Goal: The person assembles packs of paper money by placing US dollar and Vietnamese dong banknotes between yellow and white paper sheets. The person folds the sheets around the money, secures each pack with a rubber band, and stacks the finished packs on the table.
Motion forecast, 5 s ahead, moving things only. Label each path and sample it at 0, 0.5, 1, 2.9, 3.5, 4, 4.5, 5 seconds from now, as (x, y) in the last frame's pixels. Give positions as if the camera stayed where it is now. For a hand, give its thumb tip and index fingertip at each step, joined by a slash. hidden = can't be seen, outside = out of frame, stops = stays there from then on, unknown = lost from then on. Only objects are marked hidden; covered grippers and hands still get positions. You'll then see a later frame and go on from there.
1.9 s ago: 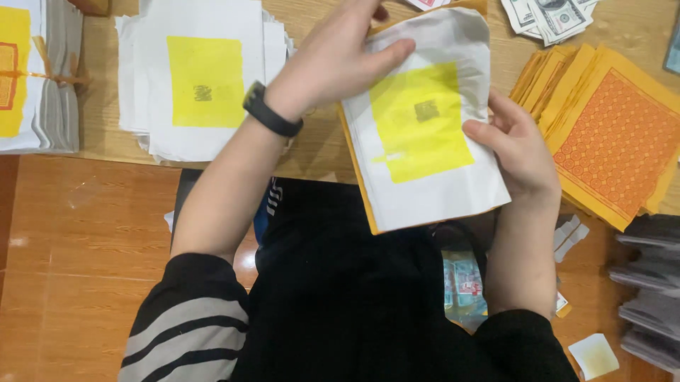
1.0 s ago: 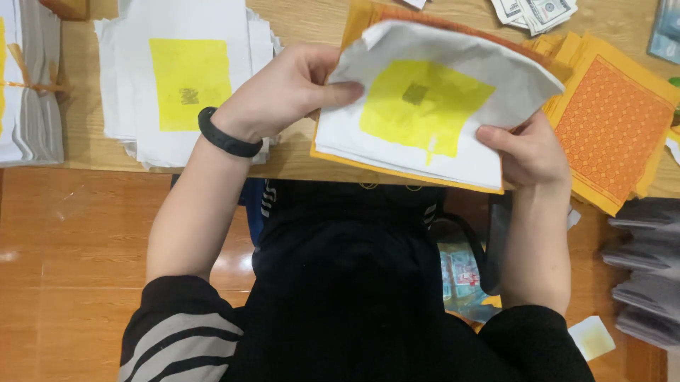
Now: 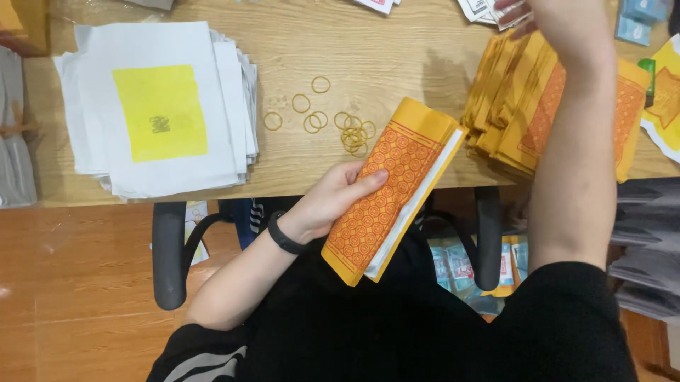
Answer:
orange patterned paper bundle with white inner sheets: (393, 191) (376, 177) (357, 143) (253, 93) (243, 88) (259, 92) (228, 75) (252, 93)
US hundred-dollar notes: (489, 8) outside outside (158, 80) (165, 104) (136, 100) (126, 109) (194, 102)
blue dong banknote: hidden hidden hidden outside (265, 45) (272, 48) (280, 55) hidden
left hand: (384, 178)/(397, 179) (370, 158)/(382, 162) (355, 122)/(366, 116) (239, 102)/(233, 81) (233, 101)/(222, 72) (250, 102)/(250, 69) (226, 102)/(217, 73) (251, 111)/(243, 87)
right hand: outside/(478, 0) (482, 10)/outside (459, 44)/(474, 78) outside (292, 82)/(273, 83) (278, 82)/(277, 38) (296, 82)/(272, 44) outside

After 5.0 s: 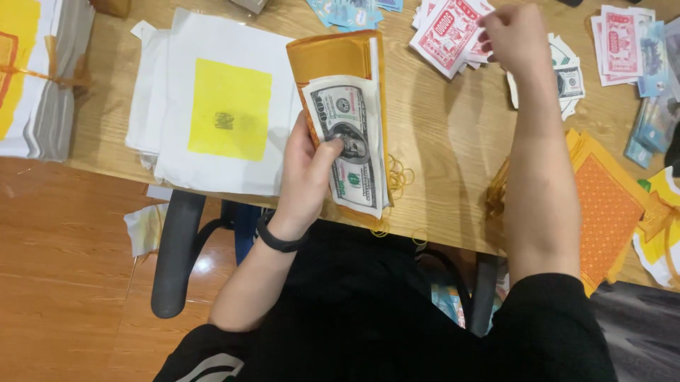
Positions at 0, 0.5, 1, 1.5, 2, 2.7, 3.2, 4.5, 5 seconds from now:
orange patterned paper bundle with white inner sheets: (342, 125) (343, 126) (339, 138) (345, 141) (384, 135) (393, 155) (395, 145) (393, 154) (436, 214)
US hundred-dollar notes: (346, 144) (346, 145) (342, 155) (349, 153) (388, 125) (402, 136) (401, 137) (386, 158) (429, 203)
red 500000 dong note: (449, 34) (448, 33) (447, 32) (450, 26) (445, 168) (456, 181) (432, 182) (419, 210) (461, 260)
yellow rubber band: (419, 236) (419, 236) hidden hidden hidden hidden hidden (436, 237) (457, 240)
left hand: (336, 141)/(336, 117) (338, 140)/(338, 114) (334, 150)/(335, 127) (339, 147)/(339, 121) (376, 133)/(373, 103) (398, 149)/(386, 119) (391, 157)/(382, 124) (382, 186)/(385, 170) (434, 232)/(429, 224)
right hand: (490, 20)/(475, 28) (452, 37)/(480, 33) (450, 37)/(476, 39) (463, 27)/(486, 20) (440, 159)/(442, 153) (436, 158)/(433, 135) (427, 164)/(443, 131) (425, 235)/(428, 229) (436, 226)/(442, 196)

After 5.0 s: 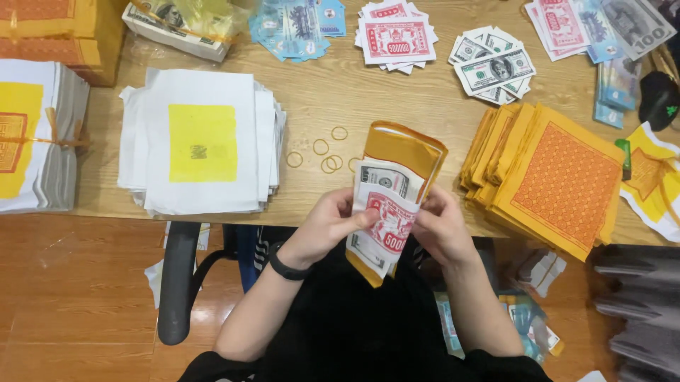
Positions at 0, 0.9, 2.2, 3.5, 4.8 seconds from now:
orange patterned paper bundle with white inner sheets: (393, 199) (414, 120) (421, 103) (443, 154) outside
US hundred-dollar notes: (385, 191) (405, 135) (433, 68) (431, 154) hidden
red 500000 dong note: (388, 221) (406, 151) (421, 112) (446, 194) outside
yellow rubber band: (409, 215) (425, 185) (416, 115) (446, 195) hidden
orange patterned paper sheets: (561, 180) (561, 180) (561, 180) (561, 180) (576, 179)
left hand: (385, 213)/(383, 208) (420, 191)/(407, 179) (384, 130)/(373, 88) (424, 173)/(432, 173) (536, 223)/(544, 203)
right hand: (400, 213)/(403, 185) (413, 150)/(470, 105) (434, 121)/(440, 101) (460, 267)/(420, 184) (626, 189)/(626, 182)

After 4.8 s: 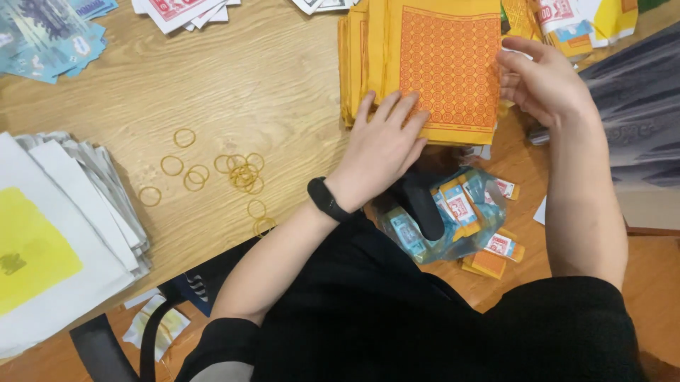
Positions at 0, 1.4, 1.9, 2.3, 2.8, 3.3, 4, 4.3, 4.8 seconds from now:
orange patterned paper sheets: (446, 69) (237, 138) (225, 157) stops
white sheets with yellow square: (23, 250) (23, 250) (23, 250) (23, 250) (2, 242) (46, 221) (260, 137) stops
left hand: (425, 139)/(424, 113) (177, 155)/(161, 117) (52, 244)/(38, 225) (93, 235)/(10, 228) (21, 271)/outside outside (209, 161)/(174, 136) (209, 160)/(171, 137) (236, 167)/(232, 161)
right hand: (499, 54)/(500, 41) (262, 133)/(268, 114) (280, 116)/(274, 112) (109, 220)/(66, 225) outside/(22, 231) (23, 222)/(1, 204) (276, 117)/(276, 79) (278, 119)/(273, 80) (206, 99)/(192, 75)

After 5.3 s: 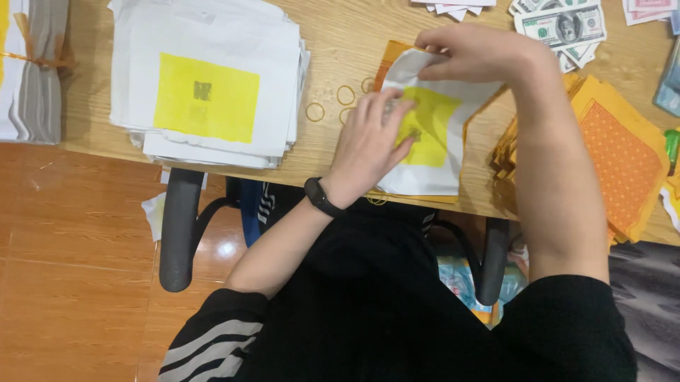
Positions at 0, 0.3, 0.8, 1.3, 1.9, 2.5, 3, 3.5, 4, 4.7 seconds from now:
orange patterned paper sheets: (430, 119) (474, 91) (502, 86) (512, 172) (521, 148) (493, 236) (436, 183) (433, 175) (423, 170) (408, 96)
white sheets with yellow square: (427, 125) (465, 89) (504, 80) (518, 197) (490, 174) (454, 213) (423, 246) (427, 226) (431, 208) hidden
US hundred-dollar notes: (562, 27) (562, 27) (562, 27) (562, 27) (562, 27) (562, 27) (562, 27) (553, 16) (561, 18) (436, 91)
left hand: (415, 137)/(411, 103) (402, 112)/(405, 96) (436, 86)/(440, 81) (418, 157)/(447, 156) (398, 159)/(428, 148) (487, 223)/(499, 221) (424, 174)/(434, 171) (427, 170)/(436, 164) (417, 163)/(426, 158) (399, 64)/(379, 58)
right hand: (421, 73)/(438, 73) (474, 25)/(525, 14) (585, 53)/(586, 22) (598, 157)/(571, 133) (562, 170)/(550, 151) (528, 173)/(485, 153) (579, 28)/(569, 15) (555, 51)/outside (568, 27)/(575, 16) (432, 89)/(439, 79)

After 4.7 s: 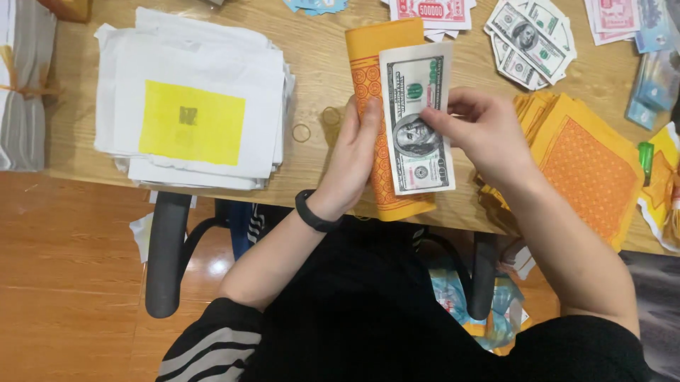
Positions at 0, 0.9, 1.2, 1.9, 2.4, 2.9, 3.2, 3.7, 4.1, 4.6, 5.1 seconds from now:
orange patterned paper sheets: (391, 122) (334, 140) (330, 141) (323, 129) (349, 135) (320, 139) (332, 150) (339, 137) (352, 95) (372, 100) (379, 123)
white sheets with yellow square: hidden hidden hidden (336, 117) (360, 130) (331, 134) (339, 139) (351, 129) (382, 88) hidden hidden
US hundred-dollar notes: (418, 119) (293, 111) (274, 111) (290, 120) (323, 114) (297, 123) (305, 128) (323, 127) (343, 92) (359, 86) (361, 94)
blue dong banknote: hidden hidden hidden (375, 27) (382, 168) (331, 112) (346, 126) (361, 108) hidden hidden hidden
red 500000 dong note: (430, 8) (430, 8) (430, 8) (430, 8) (430, 8) (430, 8) (427, 3) outside (459, 65) (444, 98) (448, 129)
left hand: (381, 92)/(363, 84) (327, 137)/(322, 111) (322, 136)/(321, 111) (316, 137)/(309, 109) (344, 140)/(358, 99) (315, 142)/(326, 118) (325, 156)/(328, 127) (331, 143)/(332, 108) (346, 101)/(340, 72) (370, 108)/(354, 83) (365, 115)/(366, 89)
right hand: (415, 114)/(422, 104) outside outside (382, 11)/(380, 15) (368, 150)/(366, 127) (448, 8)/outside (437, 32)/outside outside (454, 88)/(453, 59) (429, 111)/(465, 93) (424, 130)/(462, 93)

